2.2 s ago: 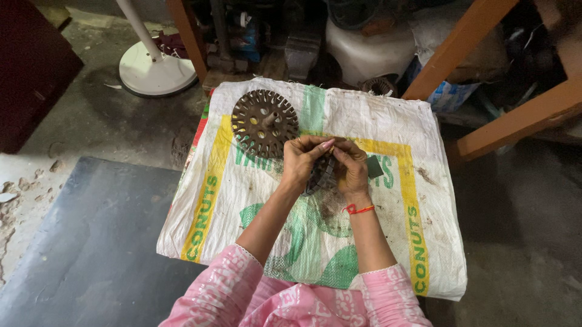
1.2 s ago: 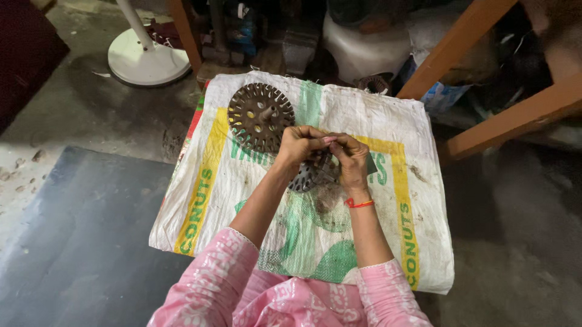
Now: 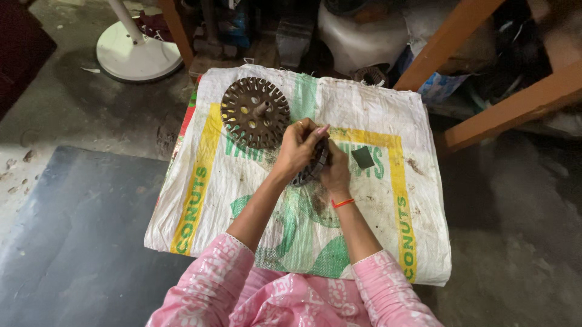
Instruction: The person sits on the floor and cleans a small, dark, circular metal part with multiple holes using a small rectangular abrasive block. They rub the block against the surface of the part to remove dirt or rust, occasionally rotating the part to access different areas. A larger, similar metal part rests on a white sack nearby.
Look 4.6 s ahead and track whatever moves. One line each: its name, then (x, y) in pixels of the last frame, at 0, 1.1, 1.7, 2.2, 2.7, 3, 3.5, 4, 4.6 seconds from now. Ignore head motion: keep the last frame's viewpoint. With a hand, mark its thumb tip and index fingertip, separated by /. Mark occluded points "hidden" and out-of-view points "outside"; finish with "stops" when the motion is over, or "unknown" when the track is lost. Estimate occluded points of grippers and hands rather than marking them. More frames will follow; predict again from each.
left hand: (324, 128)/(322, 136) (344, 137)/(336, 139) (331, 133)/(325, 139) (327, 134)/(321, 140) (304, 130)/(302, 134) (301, 150)/(294, 148) (304, 181)/(294, 182) (324, 150)/(326, 150) (340, 164)/(344, 158)
right hand: (315, 153)/(319, 146) (309, 161)/(315, 159) (311, 156)/(315, 155) (307, 158)/(315, 149) (303, 159)/(313, 155) (306, 159)/(314, 148) (306, 158)/(315, 152) (310, 155)/(314, 158) (310, 156)/(320, 151)

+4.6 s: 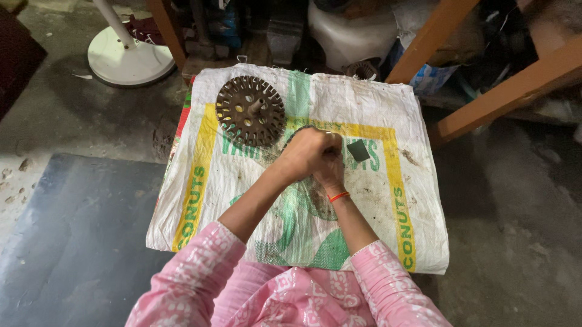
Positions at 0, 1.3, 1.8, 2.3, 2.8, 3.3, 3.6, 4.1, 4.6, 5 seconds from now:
left hand: (332, 156)/(336, 149) (289, 152)/(297, 151) (304, 153)/(310, 140) (324, 144)/(325, 142) (329, 153)/(338, 150) (333, 137)/(339, 136) (341, 133)/(349, 132) (306, 112)/(311, 111) (295, 149)/(305, 143) (301, 144)/(303, 139)

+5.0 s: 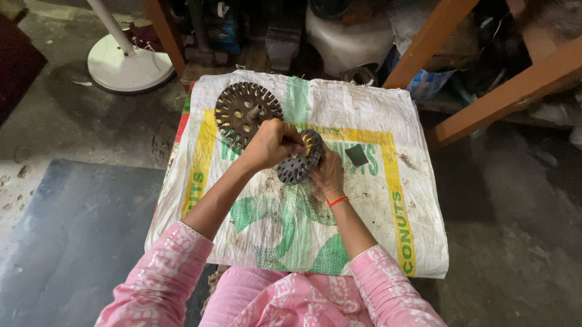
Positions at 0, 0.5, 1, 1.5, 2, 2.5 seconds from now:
left hand: (297, 151)/(300, 145) (328, 132)/(329, 126) (313, 131)/(316, 129) (296, 124)/(301, 120) (299, 161)/(297, 156) (314, 136)/(319, 135)

